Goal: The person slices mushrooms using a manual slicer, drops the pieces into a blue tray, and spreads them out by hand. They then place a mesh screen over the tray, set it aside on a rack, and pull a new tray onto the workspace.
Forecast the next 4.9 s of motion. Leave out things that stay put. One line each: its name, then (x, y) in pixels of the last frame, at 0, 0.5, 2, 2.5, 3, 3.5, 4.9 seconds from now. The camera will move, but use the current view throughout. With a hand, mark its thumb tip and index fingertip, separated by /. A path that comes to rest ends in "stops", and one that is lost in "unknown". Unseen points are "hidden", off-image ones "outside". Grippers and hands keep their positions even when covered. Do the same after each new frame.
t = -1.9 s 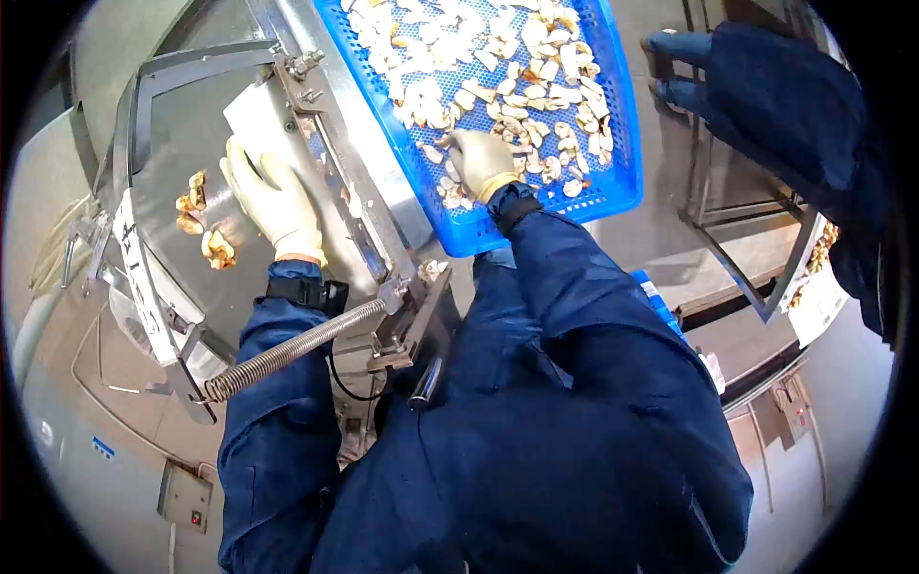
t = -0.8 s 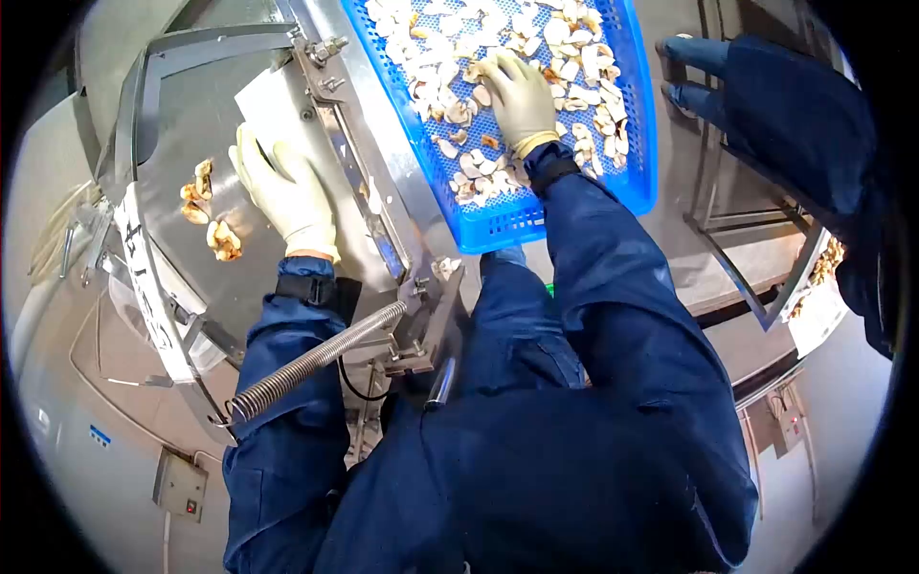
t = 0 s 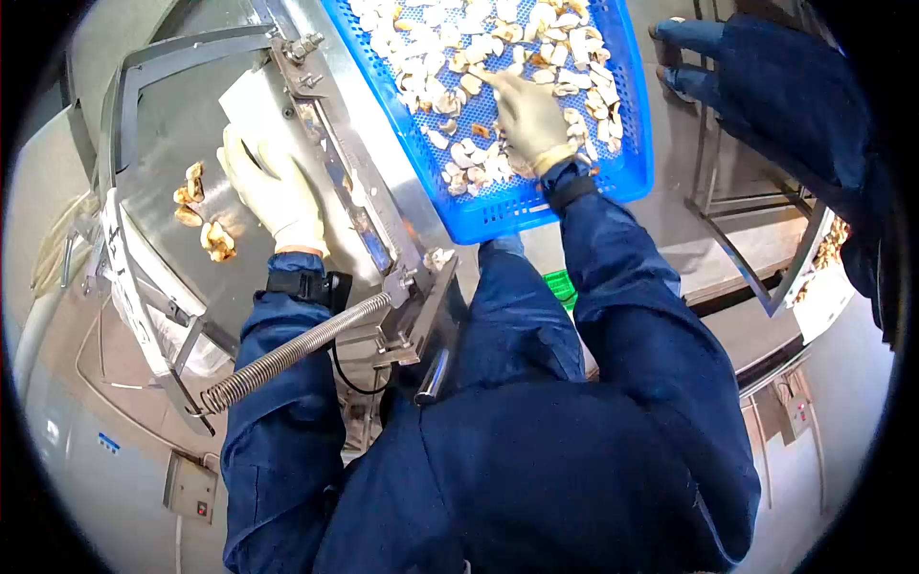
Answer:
right hand: (501, 100)/(494, 80) (481, 183)/(480, 179) (536, 134)/(539, 133) (494, 110)/(504, 109) (518, 149)/(519, 143) (554, 137)/(558, 130) (521, 182)/(524, 178)

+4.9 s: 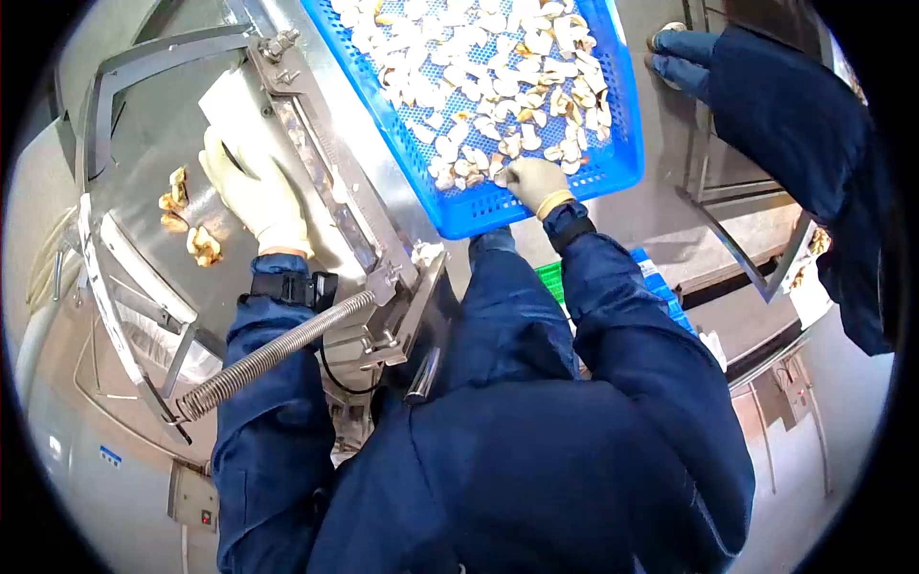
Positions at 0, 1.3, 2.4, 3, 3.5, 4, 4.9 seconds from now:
left hand: (244, 144)/(216, 130) (243, 144)/(217, 131) (244, 140)/(219, 127) (244, 141)/(219, 127) (245, 144)/(213, 131) (237, 203)/(221, 168) (353, 404)/(354, 388)
right hand: (509, 174)/(512, 170) (507, 168)/(512, 167) (562, 130)/(560, 123) (509, 100)/(503, 84) (507, 115)/(495, 96) (505, 264)/(503, 238) (346, 372)/(320, 364)

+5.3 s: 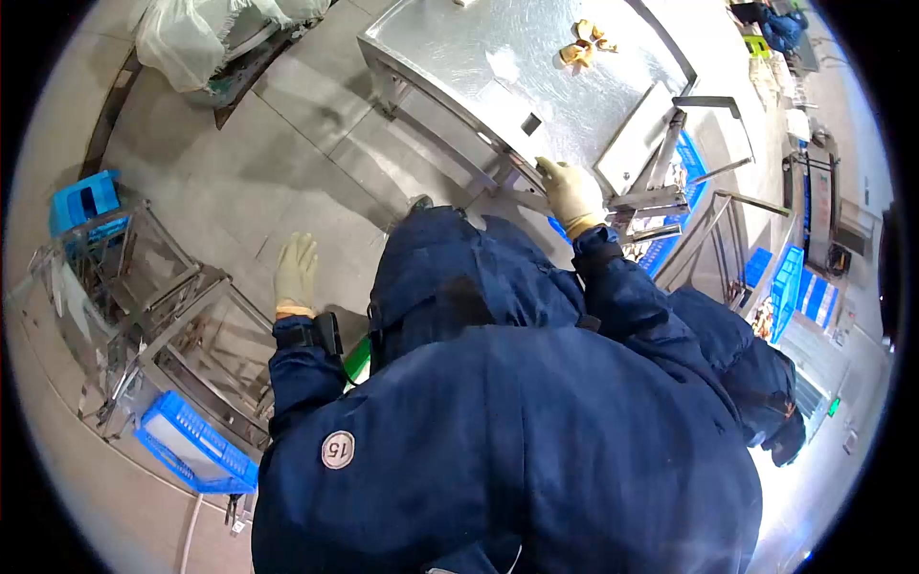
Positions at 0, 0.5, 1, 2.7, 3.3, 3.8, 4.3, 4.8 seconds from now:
steel slicer table: (563, 55) (563, 55) (563, 55) (560, 52) (564, 50) (560, 46) (557, 43) (541, 41)
left hand: (290, 242)/(299, 234) (323, 242)/(331, 236) (302, 267)/(310, 260) (408, 12)/(402, 8) (407, 10)/(398, 12) (405, 14)/(394, 14) (397, 24)/(380, 25) (381, 29)/(390, 14)
right hand: (548, 177)/(539, 163) (545, 179)/(541, 164) (544, 177)/(540, 164) (534, 190)/(530, 191) (517, 186)/(530, 188) (537, 167)/(529, 179) outside outside

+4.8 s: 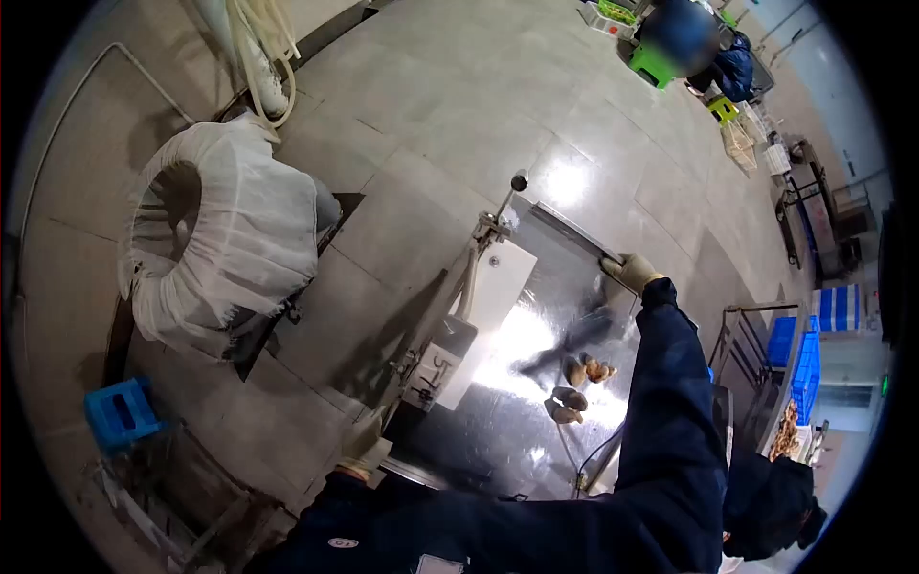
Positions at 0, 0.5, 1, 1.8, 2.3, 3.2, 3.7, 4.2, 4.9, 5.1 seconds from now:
steel slicer table: (538, 370) (561, 361) (546, 367) (558, 359) (554, 379) (572, 436) stops
left hand: (384, 433)/(387, 408) (383, 414)/(387, 398) (382, 395)/(380, 386) (381, 400)/(377, 392) (377, 395)/(365, 386) (453, 496)/(469, 485) (453, 489)/(458, 484) stops
right hand: (602, 264)/(609, 263) (605, 260)/(617, 264) (605, 253)/(620, 267) (594, 250)/(614, 258) (592, 275)/(618, 247) outside/(561, 570) outside outside outside outside

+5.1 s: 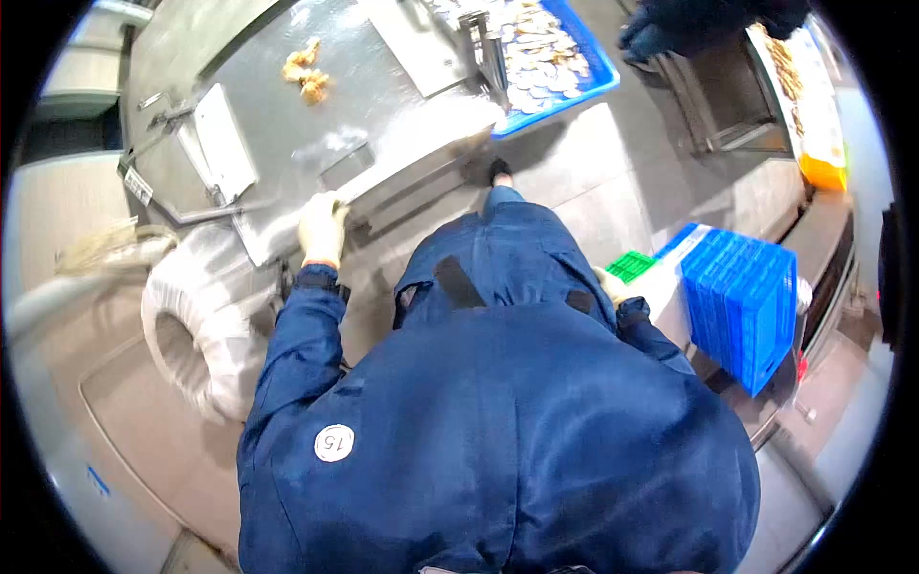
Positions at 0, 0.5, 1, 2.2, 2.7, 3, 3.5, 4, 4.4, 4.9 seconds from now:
white mesh screen: hidden hidden hidden (589, 544) (569, 520) (572, 521) (577, 519) (570, 515) (570, 518) (588, 534)
left hand: (345, 208)/(339, 203) (330, 228)/(321, 208) (333, 220)/(322, 209) (491, 262)/(480, 245) (430, 234)/(416, 217) (466, 276)/(450, 263) (467, 263)/(453, 252) (462, 269)/(447, 259) (460, 263)/(447, 253) (471, 249)/(461, 243)
right hand: (582, 279)/(584, 268) (583, 216)/(579, 203) (585, 295)/(589, 287) (599, 499)/(604, 497) (548, 500)/(562, 499) (553, 495)/(566, 496) (556, 498)/(571, 495) (533, 503)/(555, 501) (533, 505)/(553, 503) (574, 562)/(580, 558)

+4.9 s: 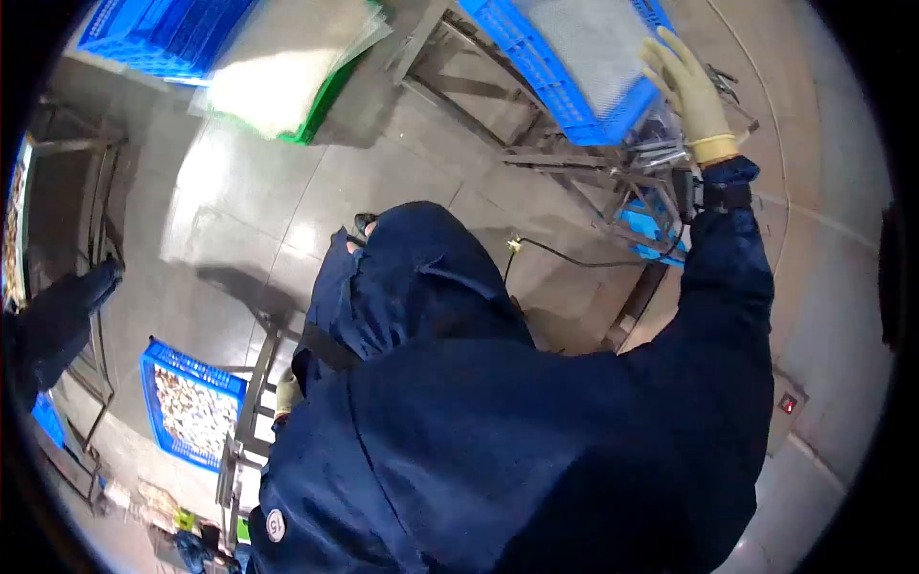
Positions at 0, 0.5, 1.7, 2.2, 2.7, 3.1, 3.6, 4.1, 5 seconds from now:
white mesh screen: (589, 34) (579, 25) (589, 23) (681, 22) (88, 332) (133, 446) (157, 459) (193, 430) (197, 407)
left hand: (299, 369)/(303, 369) (264, 285)/(257, 276) (269, 269)/(260, 264) (177, 295)/(183, 265) (227, 401)/(227, 379) (290, 459)/(291, 476) (302, 449)/(297, 473) stops
right hand: (666, 59)/(657, 34) (616, 47)/(616, 37) (621, 81)/(623, 76) (817, 57)/(814, 42) (80, 357)/(53, 369) (102, 465)/(95, 464) (125, 471)/(125, 472) (140, 425)/(143, 423) (155, 404)/(157, 400)

